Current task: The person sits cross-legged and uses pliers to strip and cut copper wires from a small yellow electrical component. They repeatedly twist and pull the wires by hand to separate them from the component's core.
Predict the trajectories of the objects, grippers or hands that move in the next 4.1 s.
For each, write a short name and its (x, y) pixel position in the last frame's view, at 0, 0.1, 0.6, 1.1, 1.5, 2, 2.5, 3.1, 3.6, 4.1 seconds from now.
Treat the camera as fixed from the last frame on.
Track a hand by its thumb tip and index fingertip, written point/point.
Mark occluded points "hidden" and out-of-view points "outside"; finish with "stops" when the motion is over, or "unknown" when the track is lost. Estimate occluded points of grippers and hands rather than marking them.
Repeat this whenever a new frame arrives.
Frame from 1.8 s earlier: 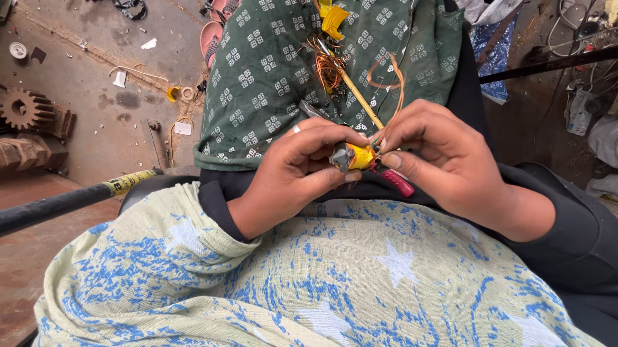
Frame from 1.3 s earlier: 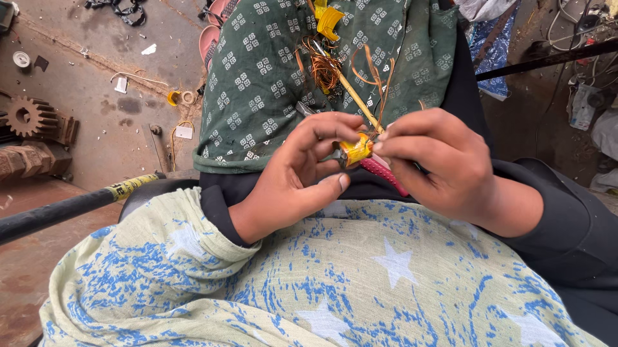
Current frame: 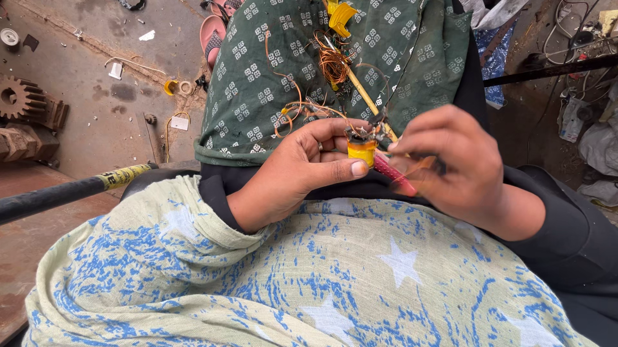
small yellow transformer with copper wires: (361, 149) (365, 145) (364, 144) (360, 151) (375, 167) (373, 151) (372, 150) (342, 114) (359, 138) (363, 144)
left hand: (357, 166)/(368, 129) (354, 157)/(368, 129) (353, 151)/(367, 131) (358, 157)/(371, 152) (365, 168)/(385, 152) (361, 164)/(367, 129) (359, 165)/(364, 127) (329, 125)/(336, 93) (349, 148)/(355, 111) (351, 161)/(350, 125)
right hand: (390, 166)/(400, 145) (399, 149)/(405, 135) (395, 152)/(400, 130) (388, 170)/(388, 142) (401, 152)/(403, 145) (405, 144)/(400, 130) (390, 161)/(390, 150) (422, 147)/(426, 143) (392, 152)/(393, 135) (386, 154)/(394, 142)

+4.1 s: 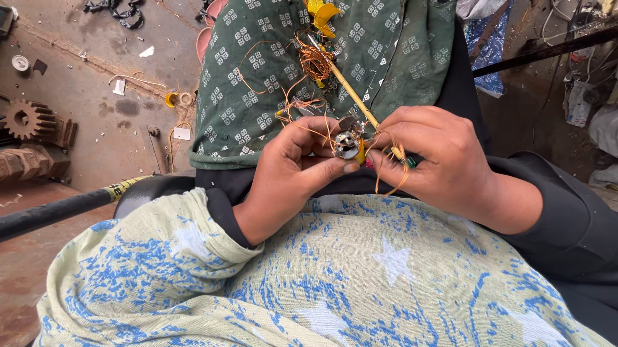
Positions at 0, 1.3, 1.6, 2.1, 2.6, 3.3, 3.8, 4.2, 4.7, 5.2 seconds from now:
right hand: (374, 156)/(380, 143) (377, 157)/(374, 136) (373, 154)/(377, 139) (378, 153)/(377, 133) (375, 154)/(377, 135) (370, 156)/(374, 133) (378, 151)/(375, 130) (371, 157)/(377, 140) stops

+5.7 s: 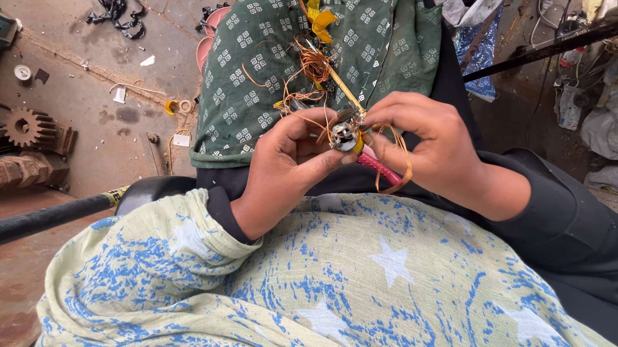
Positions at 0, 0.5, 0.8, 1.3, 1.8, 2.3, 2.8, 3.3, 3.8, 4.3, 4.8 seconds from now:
small yellow transformer with copper wires: (347, 137) (347, 144) (349, 148) (347, 143) (352, 145) (361, 152) (353, 145) (355, 149) (354, 146) (355, 147) (351, 145)
left hand: (339, 157)/(337, 119) (342, 159)/(337, 125) (344, 164)/(338, 130) (340, 163)/(336, 126) (340, 164)/(343, 127) (347, 167)/(350, 133) stops
right hand: (371, 143)/(369, 124) (370, 149)/(372, 131) (366, 153)/(369, 133) (374, 150)/(372, 130) (372, 156)/(362, 131) (373, 159)/(367, 146) (375, 162)/(367, 145) (371, 157)/(370, 148) (374, 160)/(369, 144) (375, 156)/(363, 148) (372, 158)/(372, 148)

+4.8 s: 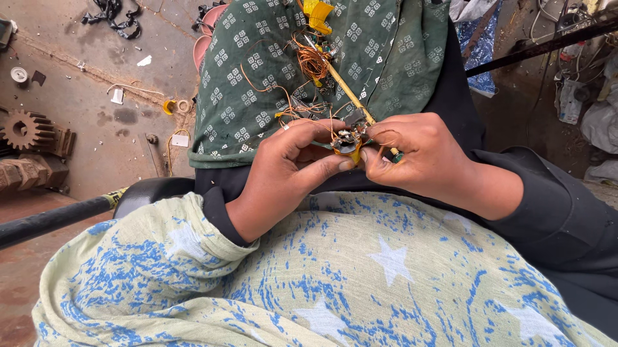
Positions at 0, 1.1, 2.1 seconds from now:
left hand: (343, 164)/(346, 130) (342, 163)/(345, 130) (336, 150)/(354, 144)

